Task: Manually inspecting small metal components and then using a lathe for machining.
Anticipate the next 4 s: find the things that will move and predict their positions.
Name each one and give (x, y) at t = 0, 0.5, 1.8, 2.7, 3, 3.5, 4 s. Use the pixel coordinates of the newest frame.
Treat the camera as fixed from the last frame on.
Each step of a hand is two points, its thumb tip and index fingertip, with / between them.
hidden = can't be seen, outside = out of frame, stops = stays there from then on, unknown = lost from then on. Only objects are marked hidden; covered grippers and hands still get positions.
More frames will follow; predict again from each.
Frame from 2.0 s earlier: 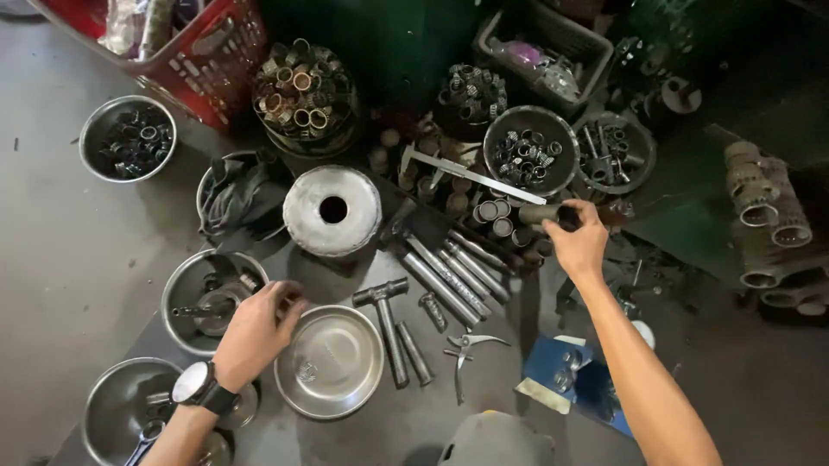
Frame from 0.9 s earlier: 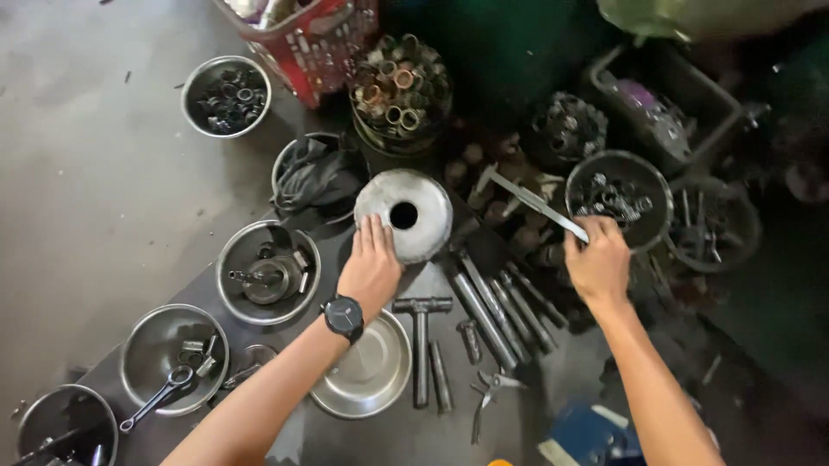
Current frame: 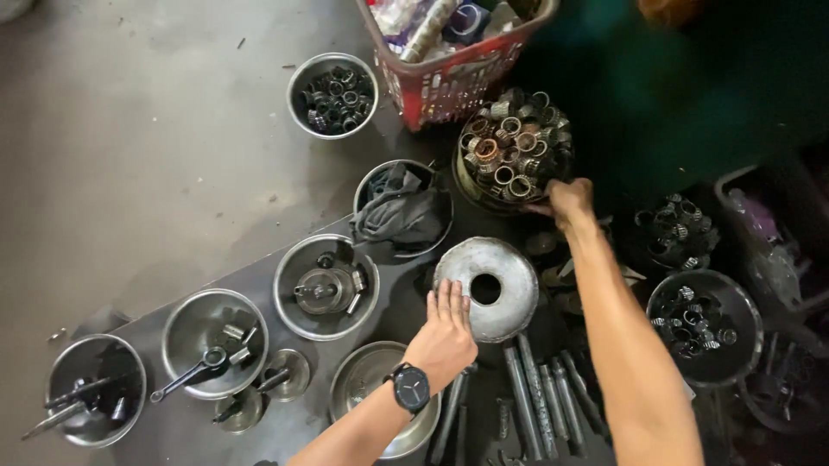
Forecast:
green-labelled tub of bearing cages: (514, 149) (432, 180) (401, 201) stops
right hand: (549, 184)/(543, 187) (491, 199)/(487, 198) (453, 190)/(456, 178) (463, 173)/(466, 168) (560, 144)/(561, 140) (556, 172)/(556, 156) (510, 162)/(505, 148)

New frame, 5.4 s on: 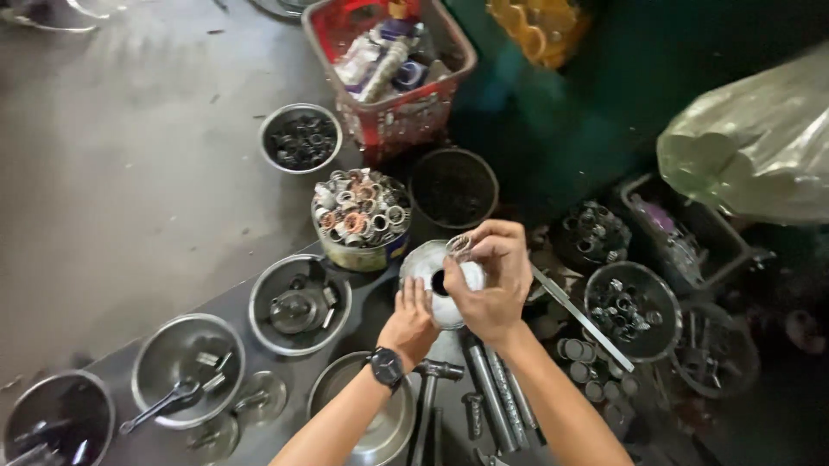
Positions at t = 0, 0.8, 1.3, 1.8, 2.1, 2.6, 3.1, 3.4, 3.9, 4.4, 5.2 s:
small silver bearing cage: (459, 246) (358, 414) (320, 411) (329, 413) (331, 414) (313, 416) (317, 414) (324, 412) (326, 416) (312, 416) (323, 418)
left hand: (429, 318)/(422, 286) (354, 409)/(360, 406) (307, 428)/(316, 416) (320, 424)/(329, 413) (327, 427)/(334, 417) (305, 426)/(314, 416) (312, 426)/(320, 413) (319, 428)/(326, 415) (323, 433)/(328, 421) (308, 428)/(316, 418) (319, 431)/(326, 417)
right hand: (450, 257)/(476, 244) (358, 428)/(362, 408) (337, 413)/(333, 397) (340, 416)/(343, 416) (335, 420)/(344, 419) (338, 422)/(334, 410) (343, 406)/(344, 403) (333, 420)/(334, 404) (330, 423)/(332, 412) (334, 418)/(338, 412) (336, 417)/(343, 412)

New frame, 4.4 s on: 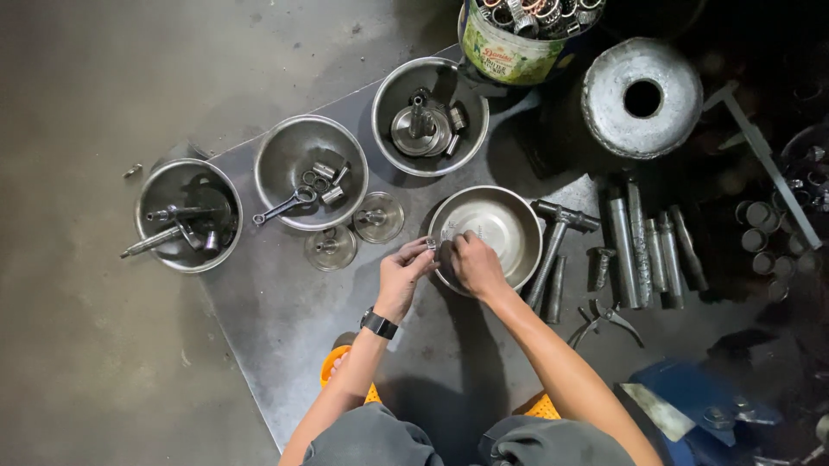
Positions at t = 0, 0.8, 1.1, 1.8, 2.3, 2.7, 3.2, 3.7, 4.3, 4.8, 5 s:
small silver bearing cage: (430, 243) (443, 246) (442, 243) (452, 247) (447, 248) (452, 248) (442, 245) (452, 251) (456, 249) (463, 247) (453, 242)
left hand: (428, 253)/(432, 247) (440, 258)/(444, 247) (439, 253)/(444, 245) (452, 265)/(456, 254) (446, 260)/(449, 250) (451, 264)/(454, 252) (441, 256)/(445, 249) (450, 265)/(454, 253) (455, 263)/(458, 251) (462, 260)/(466, 249) (452, 253)/(458, 244)
right hand: (450, 250)/(454, 245) (460, 247)/(465, 244) (477, 272)/(483, 264) (459, 251)/(460, 247) (469, 257)/(476, 253) (458, 253)/(459, 249) (461, 275)/(466, 264) (461, 255)/(459, 249) (462, 247)/(463, 244) (579, 335)/(628, 303) (588, 325)/(617, 326)

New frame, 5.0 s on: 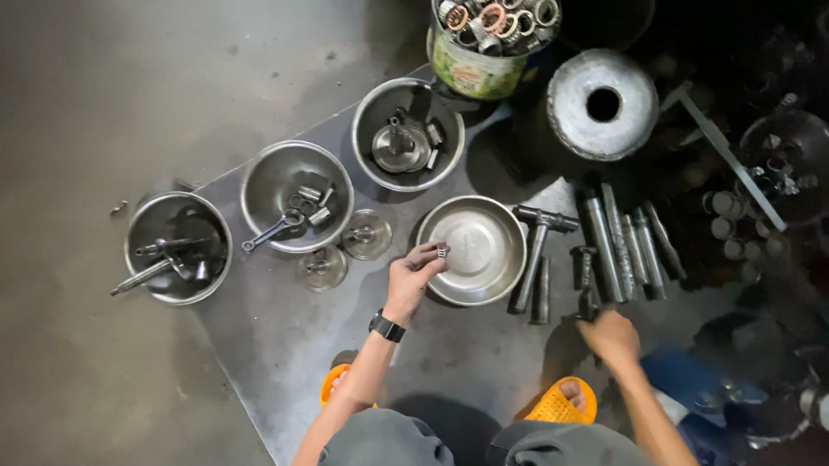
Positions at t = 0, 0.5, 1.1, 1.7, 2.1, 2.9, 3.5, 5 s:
small silver bearing cage: (442, 251) (444, 244) (448, 251) (446, 251) (440, 249) (441, 248) (438, 245) (416, 250)
metal pliers: (589, 307) (495, 274) (474, 264) (472, 263) (466, 264) (465, 264) (463, 264) (418, 332)
left hand: (441, 262)/(447, 252) (433, 248)/(443, 247) (441, 253)/(448, 250) (442, 252)/(447, 253) (438, 250)/(439, 252) (438, 248)/(439, 246) (435, 245)/(435, 244) (412, 256)/(415, 247)
right hand: (579, 322)/(607, 321) (480, 281)/(483, 287) (473, 273)/(478, 272) (472, 274)/(481, 274) (468, 273)/(472, 270) (465, 272)/(475, 271) (464, 272)/(475, 267) (445, 269)/(447, 262)

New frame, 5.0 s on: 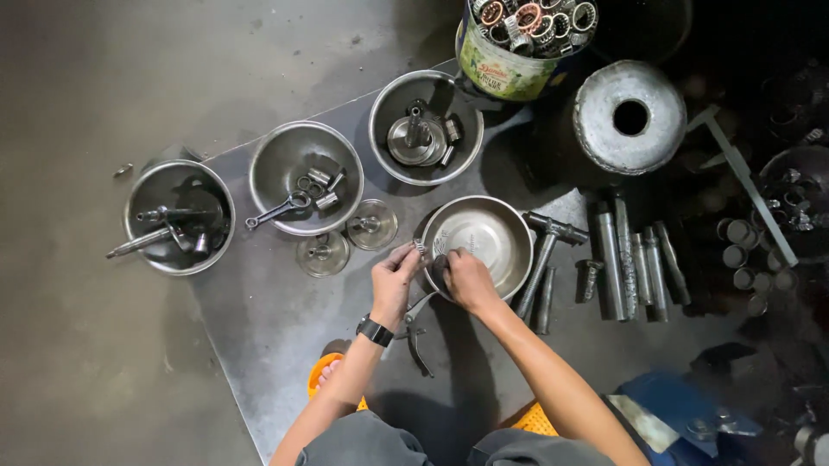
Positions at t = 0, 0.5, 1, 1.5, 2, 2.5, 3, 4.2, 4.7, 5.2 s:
small silver bearing cage: (420, 247) (437, 254) (437, 253) (430, 250) (442, 255) (428, 249) (441, 253) (437, 254) (427, 250) (436, 253)
left hand: (415, 253)/(419, 244) (431, 261)/(437, 251) (430, 261)/(438, 252) (423, 259)/(431, 249) (438, 266)/(444, 259) (422, 257)/(428, 249) (438, 265)/(442, 256) (435, 268)/(438, 261) (426, 261)/(429, 252) (436, 264)/(438, 256)
right hand: (447, 269)/(449, 262) (454, 256)/(449, 253) (453, 261)/(460, 250) (458, 264)/(465, 260) (448, 258)/(449, 252) (450, 276)/(456, 268) (451, 257)/(449, 251) (448, 258)/(447, 253) (447, 268)/(457, 260) (456, 255)/(454, 252)

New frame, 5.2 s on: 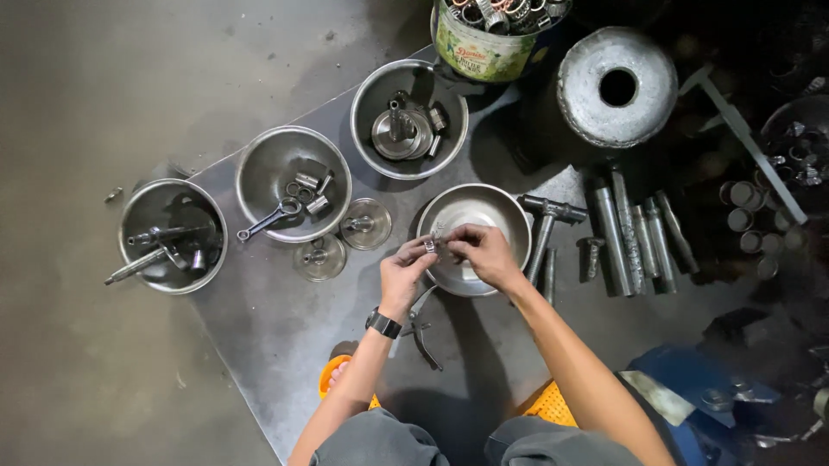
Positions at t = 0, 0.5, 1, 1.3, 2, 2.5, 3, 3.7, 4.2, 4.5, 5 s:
small silver bearing cage: (430, 246) (436, 252) (413, 241) (422, 236) (444, 236) (435, 235) (430, 232) (413, 229) (409, 227) (414, 239) (436, 238)
metal pliers: (416, 325) (416, 325) (420, 333) (460, 322) (469, 244) (462, 245) (457, 245) (467, 292) (423, 351) stops
left hand: (431, 257)/(433, 249) (436, 263)/(439, 253) (413, 247)/(417, 240) (417, 241)/(425, 240) (438, 237)/(444, 237) (432, 236)/(434, 235) (430, 232)/(431, 231) (412, 226)/(416, 227) (410, 236)/(412, 234) (409, 241)/(415, 238) (432, 253)/(439, 241)
right hand: (451, 246)/(448, 243) (444, 245)/(448, 243) (440, 352)/(434, 329) (462, 336)/(468, 328) (475, 258)/(483, 247) (467, 255)/(480, 249) (462, 254)/(476, 248) (474, 289)/(472, 277) (444, 271)/(448, 249) (440, 258)/(444, 249) (446, 247)/(443, 241)

